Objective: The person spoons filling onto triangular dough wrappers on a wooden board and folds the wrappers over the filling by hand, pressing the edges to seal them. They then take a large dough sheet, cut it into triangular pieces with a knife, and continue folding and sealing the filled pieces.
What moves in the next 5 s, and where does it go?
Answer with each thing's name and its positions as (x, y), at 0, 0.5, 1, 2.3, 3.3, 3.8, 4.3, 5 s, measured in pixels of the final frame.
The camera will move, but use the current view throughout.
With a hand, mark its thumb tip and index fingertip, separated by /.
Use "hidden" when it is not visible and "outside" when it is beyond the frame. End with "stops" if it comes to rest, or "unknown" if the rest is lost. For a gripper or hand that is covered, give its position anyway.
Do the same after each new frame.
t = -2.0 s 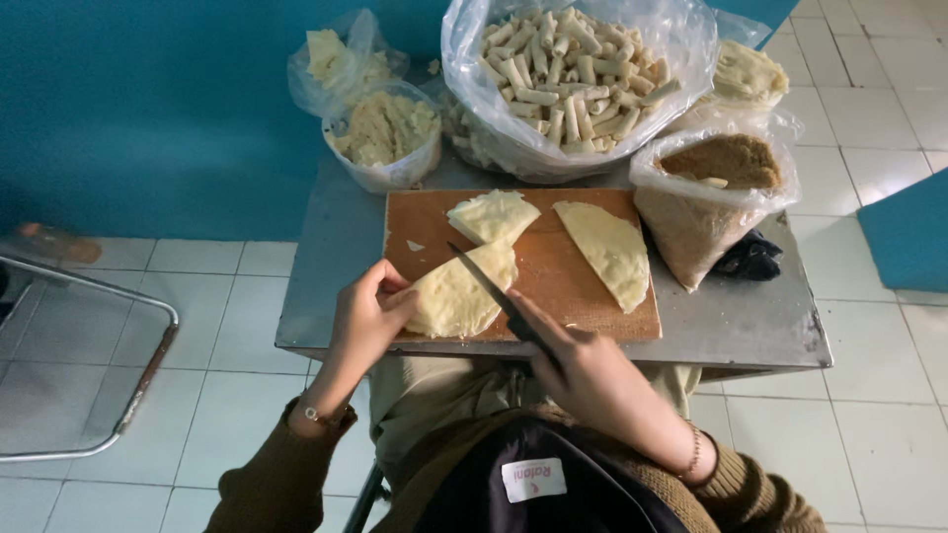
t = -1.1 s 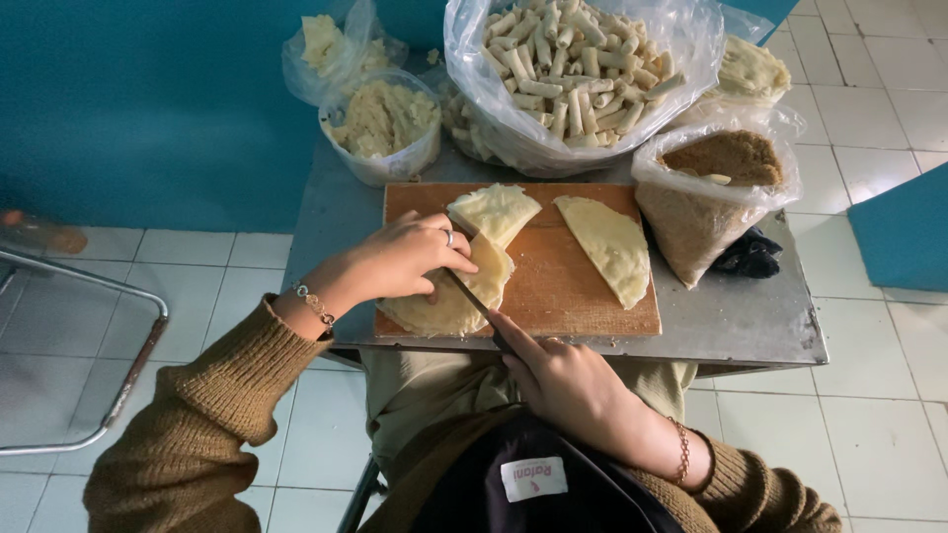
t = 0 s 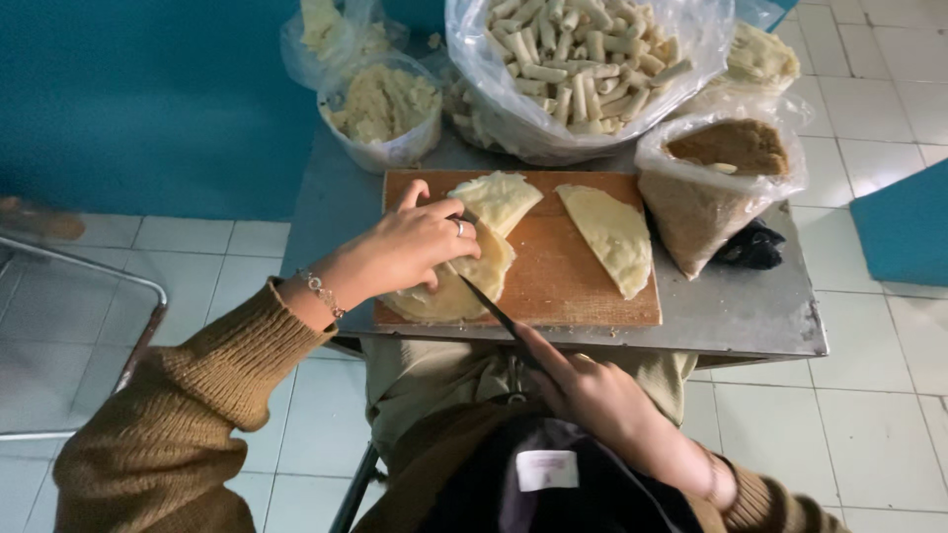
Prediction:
black serrated knife: (510, 324) (553, 356) (491, 283) (592, 262) (604, 257) (604, 256) (605, 259) (591, 239)
pale yellow layered dough sheet: (455, 284) (455, 284) (458, 285) (480, 264) (437, 255) (445, 258) (451, 257) (446, 264)
left hand: (431, 289)/(472, 256) (445, 284)/(445, 227) (438, 293)/(419, 276) (480, 266)/(452, 238) (423, 259)/(411, 230) (448, 309)/(446, 231) (447, 307)/(452, 238) (512, 219)/(476, 178)
right hand: (532, 378)/(521, 315) (603, 414)/(578, 353) (516, 317)/(504, 264) (616, 312)/(613, 253) (623, 305)/(621, 246) (624, 304)/(623, 245) (626, 305)/(625, 247) (617, 281)/(608, 222)

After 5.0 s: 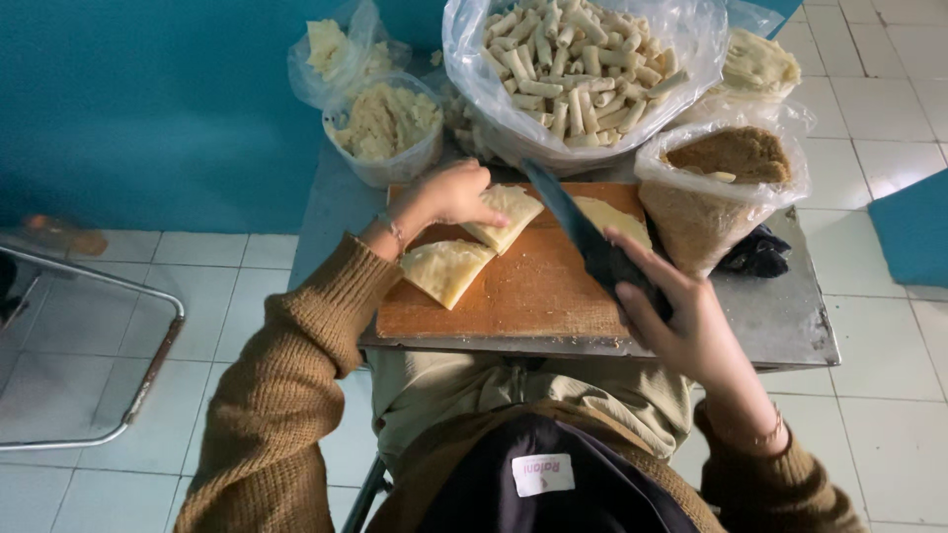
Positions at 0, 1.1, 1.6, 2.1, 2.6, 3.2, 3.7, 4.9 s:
black serrated knife: (594, 249) (642, 177) (644, 183) (653, 191) (692, 188) (709, 189) (584, 267) (579, 263)
stack of triangular dough wrappers: (502, 216) (450, 262) (451, 263) (456, 259) (434, 254) stops
half-round dough sheet: (621, 231) (621, 231) (621, 231) (621, 231) (619, 257) (640, 220) (548, 236) (538, 233)
left hand: (518, 229)/(482, 189) (439, 259)/(449, 244) (445, 256)/(427, 245) (475, 300)/(448, 206) (592, 231)/(600, 212) (620, 205)/(615, 193) (529, 225)/(517, 207) (502, 231)/(515, 172)
right hand: (621, 290)/(611, 232) (670, 227)/(664, 163) (672, 232)/(665, 168) (681, 246)/(678, 182) (717, 242)/(721, 179) (732, 246)/(739, 182) (599, 315)/(604, 249) (591, 300)/(588, 245)

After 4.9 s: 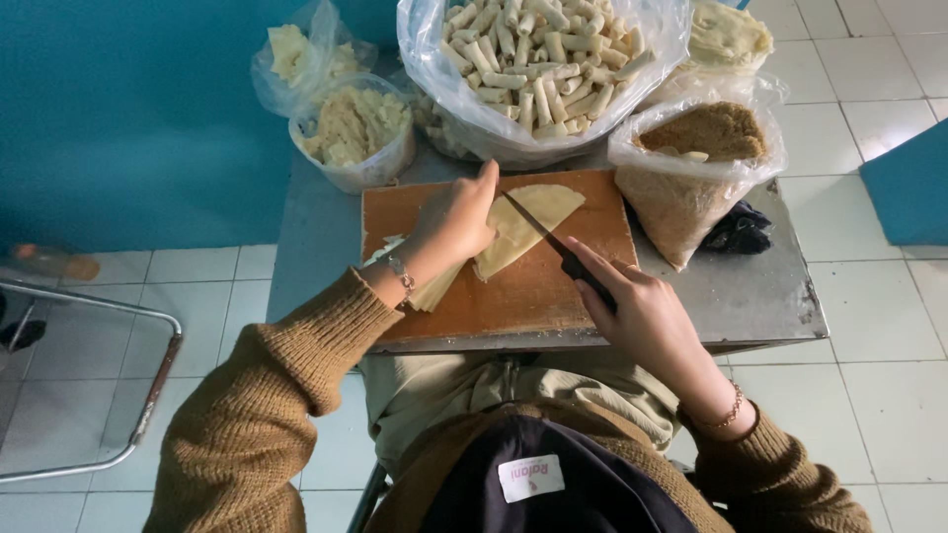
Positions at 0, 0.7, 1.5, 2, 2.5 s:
black serrated knife: (564, 253) (551, 249) (558, 247) (582, 272) (638, 295)
left hand: (488, 225)/(496, 165) (498, 246)/(540, 216) (501, 235)/(541, 212) (511, 227)/(542, 196) (511, 229)/(506, 203)
right hand: (579, 289)/(572, 234) (562, 279)/(552, 233) (572, 278)/(562, 233) (600, 310)/(591, 259) (655, 325)/(641, 275)

